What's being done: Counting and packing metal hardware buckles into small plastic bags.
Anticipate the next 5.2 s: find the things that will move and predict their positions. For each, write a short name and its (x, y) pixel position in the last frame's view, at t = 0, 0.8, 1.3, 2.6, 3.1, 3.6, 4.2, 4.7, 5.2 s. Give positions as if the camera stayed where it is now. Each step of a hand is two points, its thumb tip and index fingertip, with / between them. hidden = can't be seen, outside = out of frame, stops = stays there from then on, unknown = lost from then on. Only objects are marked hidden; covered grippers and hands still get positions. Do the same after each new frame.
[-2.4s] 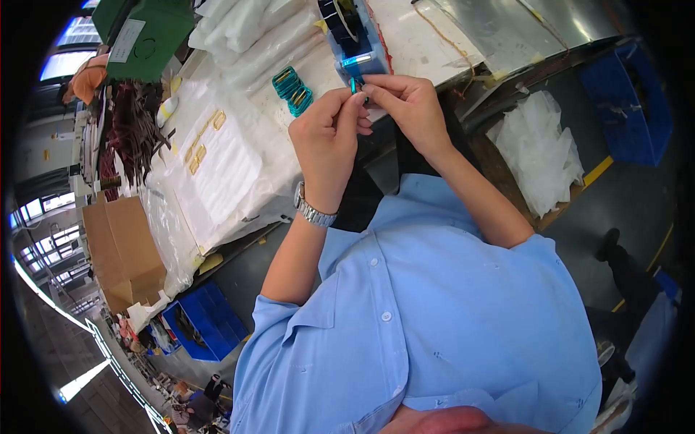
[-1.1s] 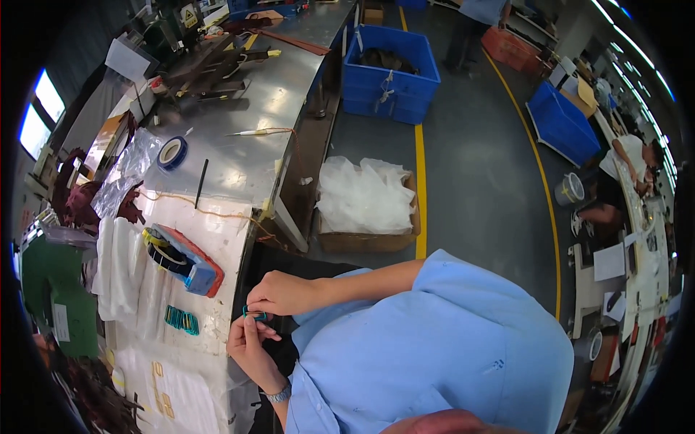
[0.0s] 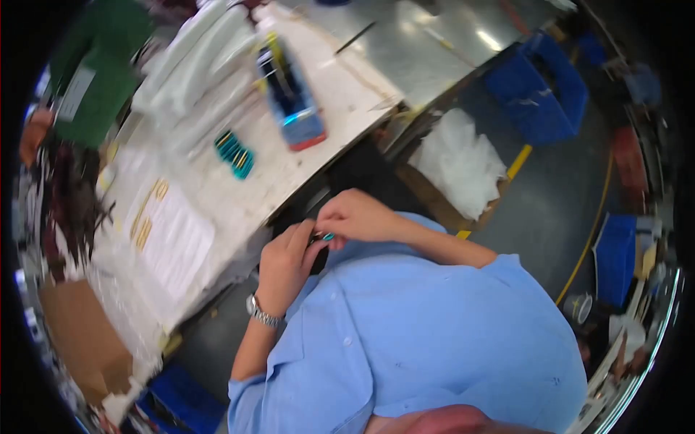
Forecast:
gold metal buckle: (323, 235) (236, 159) (241, 160) hidden (238, 161) stops
gold metal buckle: (146, 228) (146, 228) (146, 228) (146, 228) (146, 228) (146, 228) (133, 235) (314, 206) (316, 201)
strip of blue tape: hidden hidden hidden (310, 158) (301, 171) (315, 156) (309, 164) stops
left hand: (319, 251)/(309, 233) (245, 164)/(227, 161) (242, 168)/(230, 163) (284, 139)/(263, 75) (257, 164)/(231, 109) (152, 248)/(150, 246) (132, 230)/(132, 230) (306, 206)/(309, 209) (312, 198)/(315, 203)
right hand: (314, 236)/(317, 245) (331, 202)/(323, 208) (311, 99)/(315, 107) (325, 194)/(328, 200) (316, 203)/(319, 208) (329, 190)/(332, 196) (324, 200)/(325, 204) (330, 206)/(324, 206) (329, 208)/(321, 207)

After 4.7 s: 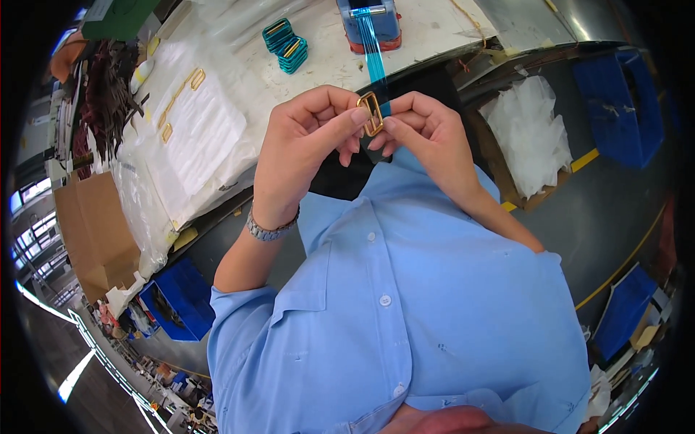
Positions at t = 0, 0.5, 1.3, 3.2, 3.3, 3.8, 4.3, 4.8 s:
gold metal buckle: (370, 113) (375, 109) (384, 102) (379, 77) (378, 77) (370, 64) (363, 57) (362, 42)
strip of blue tape: (377, 72) (374, 70) (376, 65) (372, 55) (371, 54) (368, 41) (364, 37) (363, 31)
left hand: (360, 109)/(363, 115) (371, 102)/(372, 111) (377, 99)/(378, 104) (370, 106)/(373, 104) (366, 101)/(364, 89) (367, 57)/(369, 69) (364, 46)/(356, 64) (353, 63)/(357, 34)
right hand: (389, 119)/(383, 118) (387, 121)/(379, 118) (382, 119)/(382, 112) (383, 86)/(373, 72) (383, 84)/(370, 73) (388, 73)/(370, 73) (364, 80)/(357, 37) (359, 58)/(351, 40)

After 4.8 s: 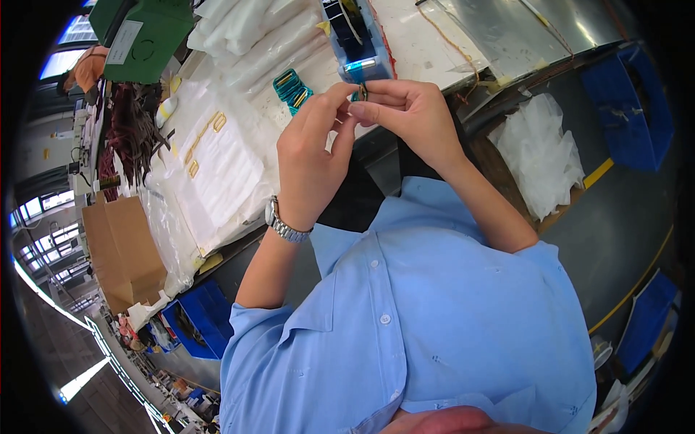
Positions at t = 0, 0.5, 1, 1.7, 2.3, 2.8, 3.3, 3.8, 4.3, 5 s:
gold metal buckle: (359, 94) (359, 88) (382, 132) (296, 97) hidden hidden hidden (300, 99) stops
gold metal buckle: (218, 123) (218, 123) (218, 123) (218, 123) (218, 123) (218, 123) (218, 123) (218, 123) (208, 122) (379, 153)
strip of blue tape: hidden hidden hidden hidden hidden (374, 86) (385, 109) (394, 108) (385, 118) (382, 117)
left hand: (354, 115)/(353, 88) (352, 107)/(353, 82) (374, 154)/(374, 125) (309, 112)/(288, 99) (309, 97)/(306, 81) (313, 37)/outside (286, 59)/(287, 19) (216, 129)/(215, 128) (208, 125)/(207, 125) (370, 145)/(376, 155)
right hand: (358, 109)/(351, 90) (354, 98)/(353, 89) (379, 144)/(372, 122) (356, 135)/(349, 111) (380, 48)/(385, 49) (380, 101)/(381, 102) (391, 141)/(396, 142) (405, 142)/(402, 149) (398, 148)/(395, 154) (396, 160)/(391, 155)

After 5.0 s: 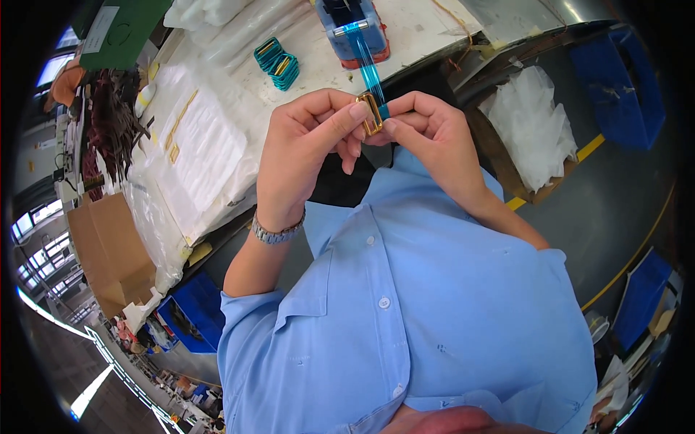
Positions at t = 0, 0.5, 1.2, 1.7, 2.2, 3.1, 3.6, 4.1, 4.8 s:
gold metal buckle: (370, 113) (376, 109) (381, 102) (378, 101) (373, 90) (369, 80) (359, 65) (352, 64) (364, 66)
strip of blue tape: (371, 78) (367, 74) (370, 72) (369, 70) (365, 61) (363, 60) (355, 46) (332, 48) (358, 45)
left hand: (361, 104)/(367, 117) (371, 96)/(374, 110) (361, 96)/(366, 104) (374, 99)/(388, 101) (361, 94)/(371, 98) (364, 99)/(362, 88) (358, 70)/(364, 73) (333, 62)/(339, 74) (357, 61)/(363, 78)
right hand: (389, 122)/(383, 118) (388, 123)/(380, 119) (386, 119)/(383, 115) (391, 115)/(385, 118) (376, 104)/(373, 79) (375, 92)/(362, 83) (372, 81)/(356, 75) (343, 87)/(332, 75) (364, 78)/(354, 91)

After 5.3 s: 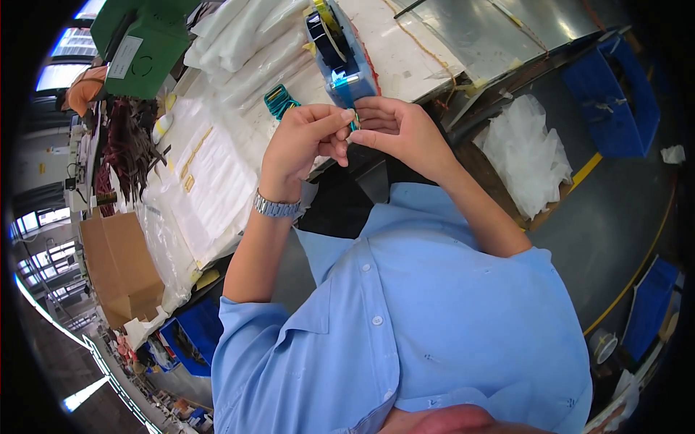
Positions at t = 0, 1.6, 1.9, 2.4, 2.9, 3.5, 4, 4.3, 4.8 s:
gold metal buckle: (353, 120) (365, 130) (355, 151) (371, 178) (290, 118) (290, 109) (284, 121) (287, 111) (285, 112)
left hand: (348, 110)/(348, 128) (360, 146)/(358, 125) (351, 159)/(352, 140) (361, 192)/(358, 168) (297, 134)/(280, 123) (294, 119)/(277, 110) (289, 128)/(275, 115) (289, 121)/(276, 108) (287, 122)/(274, 109)
right hand: (355, 132)/(353, 111) (360, 142)/(359, 132) (365, 174)/(355, 150) (377, 197)/(369, 174) (356, 164)/(348, 137) (382, 74)/(376, 64) (339, 85)/(349, 85) stops

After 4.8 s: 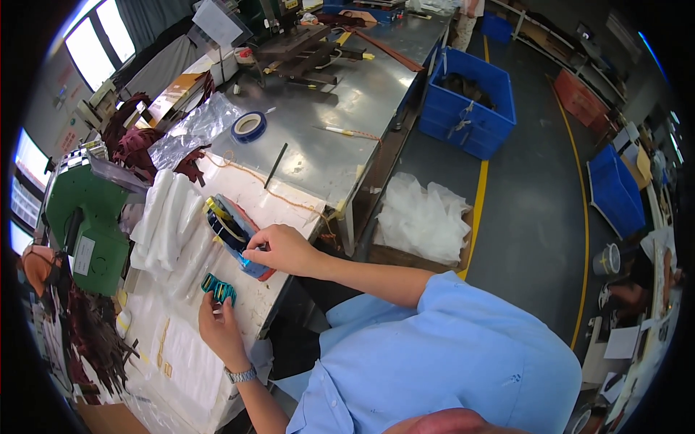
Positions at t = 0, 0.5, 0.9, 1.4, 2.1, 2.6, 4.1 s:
gold metal buckle: (167, 370) (167, 370) (167, 370) (167, 370) (167, 369) (170, 353) (289, 309)
strip of blue tape: hidden (251, 249) (243, 246) (280, 284) (281, 278) (277, 283) (273, 285)
left hand: (225, 301)/(211, 294) (220, 271)/(218, 245) (218, 253)/(221, 221) (212, 249)/(214, 214) (167, 368)/(166, 367) (165, 355)/(167, 352) (289, 305)/(293, 306)
right hand: (247, 257)/(253, 256) (252, 248)/(256, 246) (243, 248)/(247, 247) (305, 312)/(310, 315) (310, 306)/(313, 310) (303, 310)/(304, 312) (299, 317)/(302, 313)

